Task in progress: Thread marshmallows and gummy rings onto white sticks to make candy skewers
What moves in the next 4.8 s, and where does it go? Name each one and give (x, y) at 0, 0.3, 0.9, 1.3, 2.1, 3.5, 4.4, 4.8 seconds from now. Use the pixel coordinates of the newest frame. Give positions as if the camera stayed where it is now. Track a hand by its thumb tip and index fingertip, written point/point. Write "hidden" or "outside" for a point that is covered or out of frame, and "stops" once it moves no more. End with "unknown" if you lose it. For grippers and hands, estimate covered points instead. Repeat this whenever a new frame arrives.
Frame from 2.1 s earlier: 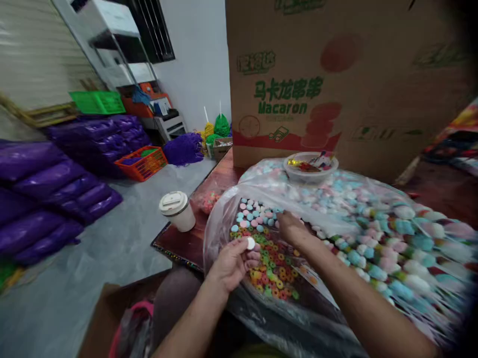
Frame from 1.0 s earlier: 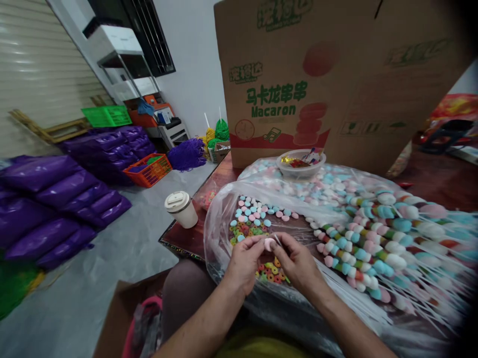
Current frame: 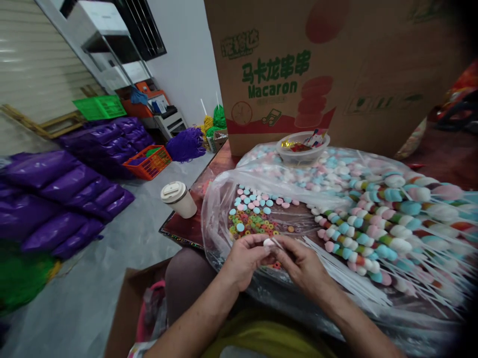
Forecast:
white skewer stick: (278, 245) (291, 246) (294, 245) (278, 251) (274, 250) (279, 252) (287, 265) (275, 261)
white marshmallow: (267, 245) (272, 245) (272, 248) (265, 242) (266, 246) (276, 249) (284, 262) (273, 259)
pink marshmallow: (269, 242) (282, 236) (273, 244) (266, 240) (269, 242) (279, 252) (287, 265) (276, 262)
left hand: (275, 249)/(274, 242) (275, 244)/(274, 242) (277, 251)/(273, 241) (271, 243)/(264, 233) (266, 249)/(267, 241) (264, 235)/(259, 234) (259, 250)/(261, 250) (259, 251)/(260, 248)
right hand: (274, 248)/(268, 248) (289, 249)/(280, 237) (281, 251)/(275, 243) (290, 267)/(278, 244) (285, 265)/(276, 249) (286, 264)/(281, 266) (294, 273)/(293, 282) (287, 273)/(280, 273)

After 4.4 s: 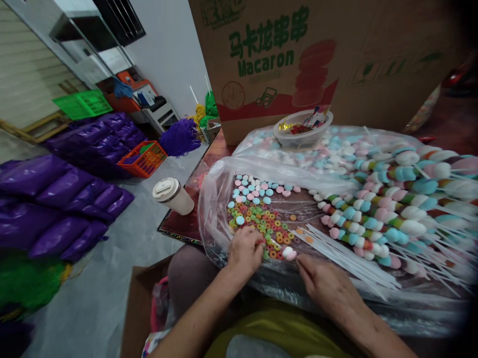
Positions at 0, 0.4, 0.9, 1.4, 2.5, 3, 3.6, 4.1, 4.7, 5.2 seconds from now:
white skewer stick: (291, 256) (279, 253) (277, 247) hidden (285, 220) (286, 241) (285, 242) (280, 245) (277, 242) (266, 246)
white marshmallow: (288, 253) (276, 250) (274, 246) hidden (281, 209) (285, 241) (285, 241) (277, 242) (270, 232) (261, 241)
pink marshmallow: (291, 256) (279, 253) (277, 248) hidden (283, 214) (289, 243) (289, 245) (281, 246) (272, 236) (263, 244)
blue marshmallow: hidden hidden hidden (235, 218) (271, 227) (262, 224) (266, 226) (267, 229) (262, 222) (257, 233)
red gummy ring: hidden hidden hidden hidden (279, 201) (277, 235) (277, 235) (273, 236) (266, 227) (289, 238)
left hand: (261, 243)/(263, 242) (261, 244)/(262, 241) (264, 247)/(269, 246) (238, 221)/(240, 213) (280, 235)/(275, 222) (268, 228)/(263, 218) (265, 233)/(267, 220) (264, 239)/(269, 226) (257, 226)/(257, 215) (257, 223)/(263, 233)
right hand: (299, 264)/(298, 272) (292, 264)/(284, 265) (289, 262)/(282, 260) (261, 201)/(260, 204) (278, 225)/(272, 218) (298, 257)/(286, 248) (304, 264)/(289, 249) (295, 264)/(284, 258) (283, 254)/(279, 263) (272, 258)/(263, 262)

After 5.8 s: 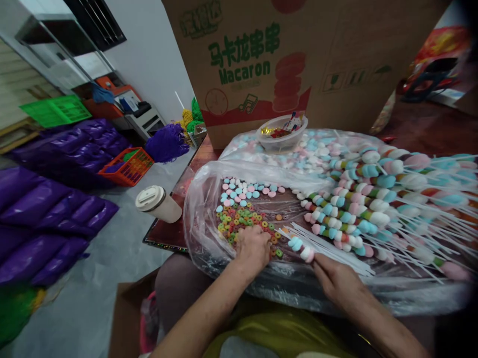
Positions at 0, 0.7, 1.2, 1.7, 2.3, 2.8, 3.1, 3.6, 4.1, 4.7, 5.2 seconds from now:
white skewer stick: (302, 251) (297, 257) (289, 259) (286, 260) (294, 256) (284, 252) (267, 212) (264, 207) (266, 216) (266, 246) (270, 246)
white marshmallow: (305, 254) (301, 260) (294, 262) (290, 264) (297, 260) (287, 254) (270, 214) (268, 208) (267, 218) (270, 250) (275, 249)
pink marshmallow: (310, 257) (305, 263) (298, 265) (294, 267) (301, 263) (291, 257) (273, 216) (271, 210) (269, 223) (275, 254) (281, 251)
blue marshmallow: (296, 244) (290, 250) (283, 253) (279, 256) (287, 250) (278, 246) (263, 209) (260, 204) (263, 205) (258, 239) (262, 241)
pink and blue marshmallow pair: hidden hidden hidden hidden hidden hidden hidden (240, 203) (254, 222) (243, 221) (241, 229)
red gummy ring: (301, 249) (296, 256) (289, 258) (285, 259) (293, 255) (283, 250) (266, 212) (264, 206) (265, 212) (266, 245) (270, 245)
yellow gummy ring: hidden hidden hidden (270, 253) (281, 245) (272, 241) (256, 206) (253, 202) (260, 195) (249, 232) (253, 237)
left hand: (268, 241)/(267, 244) (271, 246)/(270, 247) (269, 238)/(266, 237) (264, 248)/(266, 244) (268, 237)/(270, 235) (267, 246)/(274, 244) (254, 216)/(256, 207) (240, 206)/(241, 201) (252, 223)/(255, 215) (243, 221)/(245, 217) (249, 237)/(246, 218)
right hand: (317, 262)/(310, 267) (311, 272)/(307, 279) (307, 274)/(302, 281) (304, 277)/(295, 281) (307, 270)/(302, 278) (302, 271)/(293, 269) (278, 223)/(270, 223) (271, 210)/(265, 211) (258, 227)/(257, 223) (276, 261)/(273, 267) (283, 259)/(273, 259)

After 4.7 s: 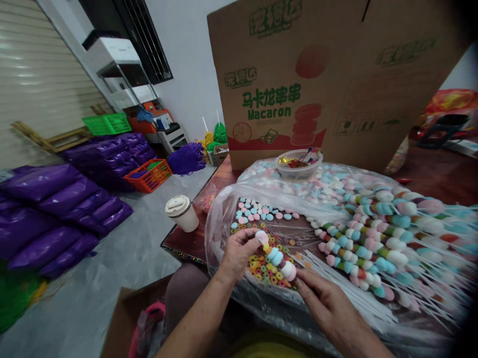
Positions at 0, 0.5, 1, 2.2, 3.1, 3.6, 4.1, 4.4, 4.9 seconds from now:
white skewer stick: (282, 265) (285, 265) (289, 265) (279, 264) (271, 261) (451, 167) hidden hidden hidden
white marshmallow: (287, 268) (291, 269) (294, 270) (282, 268) (274, 263) (462, 173) hidden hidden hidden
pink marshmallow: (291, 273) (296, 272) (299, 275) (285, 272) (276, 267) (474, 177) hidden hidden hidden
blue marshmallow: (276, 257) (278, 259) (282, 258) (274, 257) (265, 253) (439, 161) hidden hidden hidden
pink and blue marshmallow pair: (261, 238) (261, 244) (259, 238) (263, 243) (259, 242) (419, 151) hidden hidden hidden
red gummy ring: (282, 264) (285, 264) (289, 264) (279, 263) (269, 259) (451, 167) hidden hidden hidden
left hand: (262, 238)/(263, 234) (268, 252)/(265, 235) (263, 242)/(258, 235) (262, 251)/(266, 240) (255, 224)/(259, 238) (266, 237)/(262, 233) (263, 228)/(265, 230) (272, 218)/(271, 219) (270, 218)/(273, 217)
right hand: (293, 279)/(288, 287) (299, 280)/(288, 279) (302, 286)/(290, 277) (292, 285)/(280, 283) (279, 277)/(269, 281) (459, 198)/(451, 205) (323, 261)/(318, 268) (330, 265)/(329, 275) (277, 219)/(277, 218)

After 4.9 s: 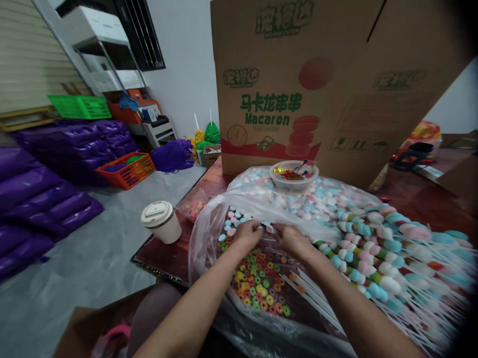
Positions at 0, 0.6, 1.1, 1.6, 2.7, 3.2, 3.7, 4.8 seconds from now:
white skewer stick: (278, 235) (294, 297) (283, 287) (281, 293) (299, 277) (285, 288) (300, 301) (296, 290)
blue marshmallow: hidden (273, 277) (267, 279) (269, 281) (301, 280) (289, 292) (306, 308) (302, 296)
left hand: (262, 233)/(265, 231) (282, 289)/(275, 277) (276, 289)/(269, 276) (271, 290)/(272, 277) (270, 265)/(272, 263) (268, 270)/(270, 265) (272, 286)/(272, 286) (274, 277)/(280, 277)
right hand: (270, 235)/(270, 233) (282, 275)/(280, 279) (293, 308)/(278, 290) (306, 319)/(286, 298) (310, 296)/(304, 299) (301, 308)/(295, 313) (318, 324)/(310, 325) (313, 313)/(307, 317)

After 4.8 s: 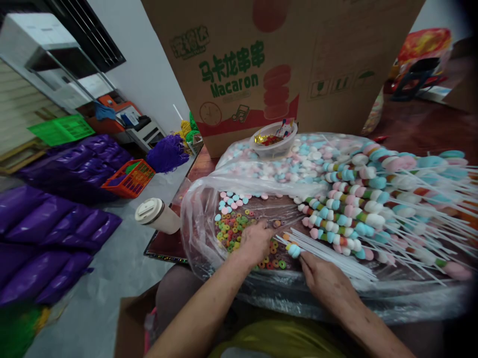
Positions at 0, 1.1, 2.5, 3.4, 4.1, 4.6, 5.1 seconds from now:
white skewer stick: (289, 247) (261, 225) (274, 229) (274, 253) (269, 253) (275, 257) (272, 249)
blue marshmallow: (294, 251) (258, 223) (273, 230) (276, 255) (265, 251) (272, 255) (275, 252)
green gummy ring: hidden (251, 220) (271, 222) (268, 249) (260, 249) (267, 252) (269, 249)
blue marshmallow: hidden hidden (258, 237) (252, 237) (255, 248) (260, 249) (264, 244)
left hand: (266, 241)/(273, 240) (246, 220)/(245, 217) (255, 238)/(260, 237) (252, 245)/(253, 236) (250, 256)/(255, 244) (254, 253)/(255, 235) (248, 238)/(249, 235)
right hand: (304, 262)/(301, 267) (270, 235)/(264, 234) (262, 244)/(260, 233) (288, 271)/(284, 273) (277, 267)/(270, 268) (287, 265)/(277, 265) (285, 265)/(282, 272)

